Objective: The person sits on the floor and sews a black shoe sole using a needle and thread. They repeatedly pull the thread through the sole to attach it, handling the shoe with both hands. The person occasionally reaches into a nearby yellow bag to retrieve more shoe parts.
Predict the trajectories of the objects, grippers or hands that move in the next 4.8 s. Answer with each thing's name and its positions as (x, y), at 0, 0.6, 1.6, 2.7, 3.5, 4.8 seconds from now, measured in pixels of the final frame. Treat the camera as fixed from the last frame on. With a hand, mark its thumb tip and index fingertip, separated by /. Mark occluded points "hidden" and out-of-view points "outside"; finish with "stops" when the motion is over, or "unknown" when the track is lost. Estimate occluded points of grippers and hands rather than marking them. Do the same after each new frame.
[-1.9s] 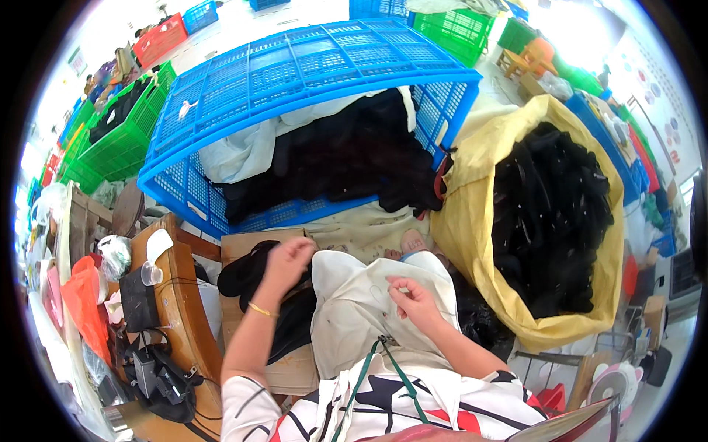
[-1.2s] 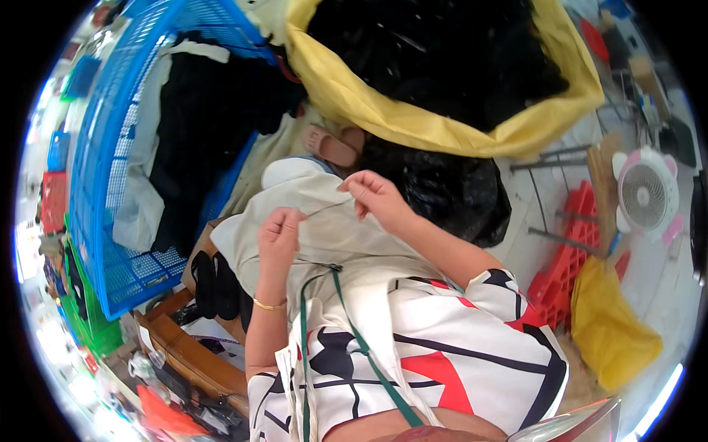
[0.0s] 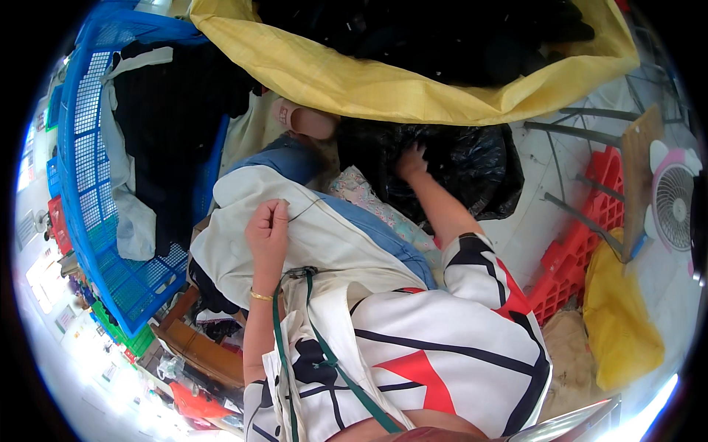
bunch of black bows: hidden (424, 155) (305, 283) (263, 302) stops
needle with black thread: (290, 210) (293, 208) (212, 274) (247, 276) hidden hidden
left hand: (283, 205)/(284, 208) (286, 199)/(287, 205) (202, 275)/(210, 271) (250, 282)/(261, 282) (266, 287)/(272, 287) (264, 268)/(257, 262)
right hand: (393, 161)/(405, 145) (418, 161)/(418, 149) (332, 275)/(314, 247) (231, 263)/(237, 267) (254, 355)/(241, 331) outside/(262, 439)

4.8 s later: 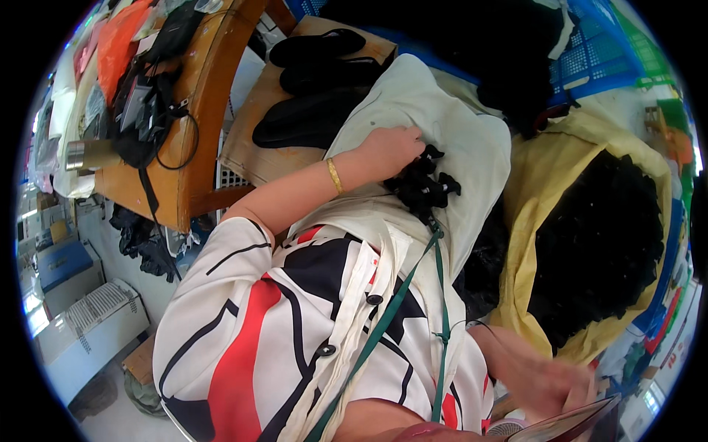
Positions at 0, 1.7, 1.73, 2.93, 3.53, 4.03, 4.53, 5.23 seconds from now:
black bow with rhinestone: hidden (446, 169) (445, 169) (440, 181) (428, 191) (430, 203) (430, 207) (425, 218)
needle with black thread: hidden hidden hidden hidden (477, 193) (437, 205) (435, 209) (431, 218)
left hand: (410, 158)/(417, 149) (439, 167)/(439, 165) (438, 167)/(439, 164) (434, 188)/(438, 184) (423, 196)/(437, 187) (422, 201)/(438, 195) (420, 204)/(438, 199) (419, 221)/(430, 212)
right hand: (583, 368)/(591, 355) (449, 179)/(450, 174) (449, 180)/(449, 174) (446, 192)/(452, 182) (477, 195)/(472, 188) (453, 216)/(449, 207) (452, 220)/(446, 210) (437, 226)/(436, 224)

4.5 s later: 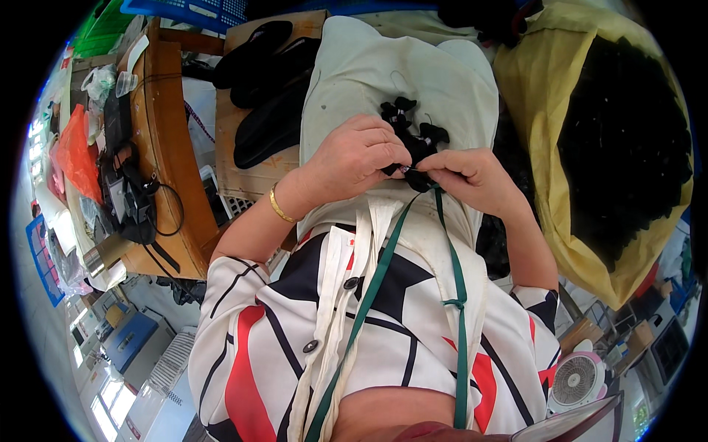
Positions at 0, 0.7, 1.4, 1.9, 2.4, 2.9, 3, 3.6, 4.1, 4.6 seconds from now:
black flat shoe: (271, 127) (271, 127) (271, 127) (271, 127) (271, 127) (276, 121) (277, 123) (342, 112) (354, 107) (348, 102)
black bow with rhinestone: (404, 170) (406, 181) (400, 171) (393, 145) (374, 119) (403, 125) (403, 125) (425, 101) (411, 96) (381, 102)
needle with black thread: (413, 168) (413, 179) (406, 176) (438, 148) (437, 102) (408, 117) (409, 117) (434, 96) (419, 90) (400, 83)
left hand: (394, 170)/(407, 160) (399, 188)/(406, 175) (404, 185)/(407, 172) (401, 158)/(402, 147) (384, 130)/(383, 127) (284, 116)/(270, 101) (273, 114)/(265, 108) (342, 129)/(352, 120) (374, 133)/(361, 115) (371, 112)/(372, 99)
right hand: (436, 173)/(425, 165) (423, 185)/(422, 183) (416, 179)/(417, 169) (456, 133)/(450, 140) (448, 113)/(449, 92) (414, 125)/(410, 120) (414, 126)/(411, 121) (438, 105)/(430, 100) (426, 97)/(420, 96) (394, 101)/(390, 100)

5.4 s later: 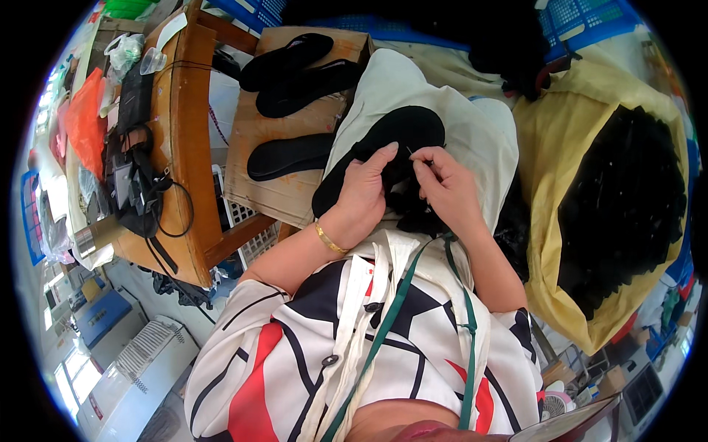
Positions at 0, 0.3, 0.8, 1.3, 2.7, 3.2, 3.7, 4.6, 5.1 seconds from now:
black flat shoe: (374, 152) (375, 152) (380, 155) (379, 154) (440, 143) (441, 144) (437, 137) stops
black bow with rhinestone: (396, 158) (396, 160) (401, 167) (399, 165) (434, 161) (430, 162) (438, 173) (440, 180) (451, 182)
needle with black thread: (410, 152) (406, 156) (409, 163) (410, 164) (543, 186) (539, 187) (451, 175) (447, 181) (451, 190)
left hand: (393, 147)/(397, 148) (396, 149)/(396, 151) (400, 157)/(404, 151) (397, 150)/(401, 158) (434, 176)/(435, 161) (439, 174)/(424, 169) (430, 162)/(433, 165) (435, 168)/(438, 164) (447, 184)/(445, 178)
right hand: (418, 168)/(414, 163) (417, 171)/(413, 164) (415, 170)/(414, 169) (415, 172)/(416, 168) (566, 184)/(561, 189) (555, 193)/(556, 189) (461, 191)/(457, 182) (452, 191)/(448, 186) (453, 190)/(449, 189)

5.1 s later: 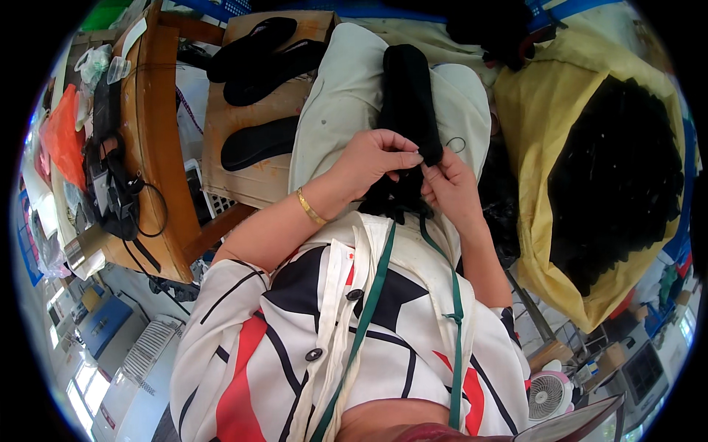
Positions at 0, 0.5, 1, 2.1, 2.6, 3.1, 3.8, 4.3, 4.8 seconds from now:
black flat shoe: (406, 108) (406, 108) (395, 114) (393, 119) stops
black bow with rhinestone: (423, 156) (424, 161) (396, 149) (382, 170) (386, 170) (387, 170) (386, 173) stops
needle with black thread: (424, 165) (415, 143) hidden (537, 226) (391, 163) (393, 163) (375, 155) (383, 114) (437, 120)
left hand: (417, 158)/(416, 152) (418, 160)/(418, 157) (395, 152)/(394, 147) (377, 175)/(381, 167) (375, 179)/(382, 171) (373, 181)/(381, 170) (372, 186)/(384, 173) (376, 178)/(383, 171) (378, 175)/(381, 165)
right hand: (425, 165)/(421, 164) (436, 167)/(425, 145) (404, 153)/(402, 147) (592, 226)/(574, 228) (407, 170)/(405, 163) (408, 170)/(402, 164) (392, 152)/(394, 146) (385, 111)/(387, 118) (455, 114)/(447, 112)

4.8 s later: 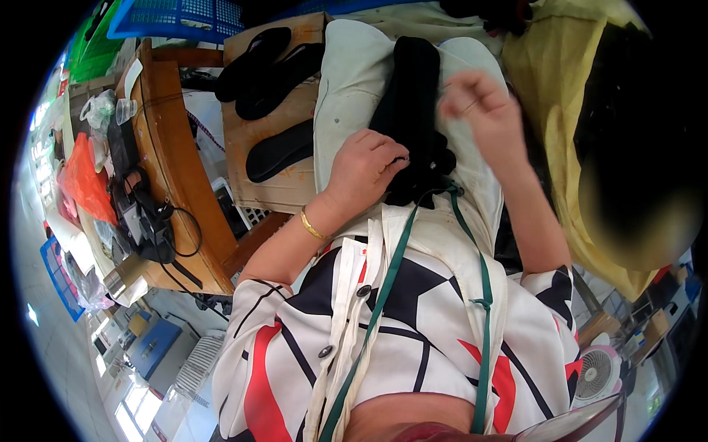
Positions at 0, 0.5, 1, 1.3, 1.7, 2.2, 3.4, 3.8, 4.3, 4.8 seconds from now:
black flat shoe: (406, 110) (405, 108) (405, 108) (406, 106) (406, 107) (406, 103) (405, 104) (406, 107) (403, 92) (358, 108)
black bow with rhinestone: (403, 161) (403, 153) (402, 152) (402, 152) (404, 155) hidden (403, 151) (404, 148) (399, 135) (326, 76)
needle with black thread: (446, 97) (408, 154) (408, 153) (406, 150) (398, 146) (392, 137) (397, 112) (408, 84) (403, 84) (459, 137)
left hand: (401, 162)/(401, 152) (393, 159)/(393, 150) (393, 158)/(393, 150) (395, 160)/(393, 153) (392, 167)/(399, 151) (390, 170)/(401, 153) (395, 155)/(396, 146) (398, 154)/(393, 147) (367, 141)/(361, 134) (328, 34)/(327, 32)
right hand: (462, 87)/(454, 87) (428, 165)/(418, 154) (426, 167)/(416, 155) (417, 165)/(419, 161) (415, 154)/(418, 144) (400, 137)/(402, 134) (417, 134)/(415, 129) (410, 97)/(422, 104) (405, 107)/(412, 112) (460, 148)/(469, 161)

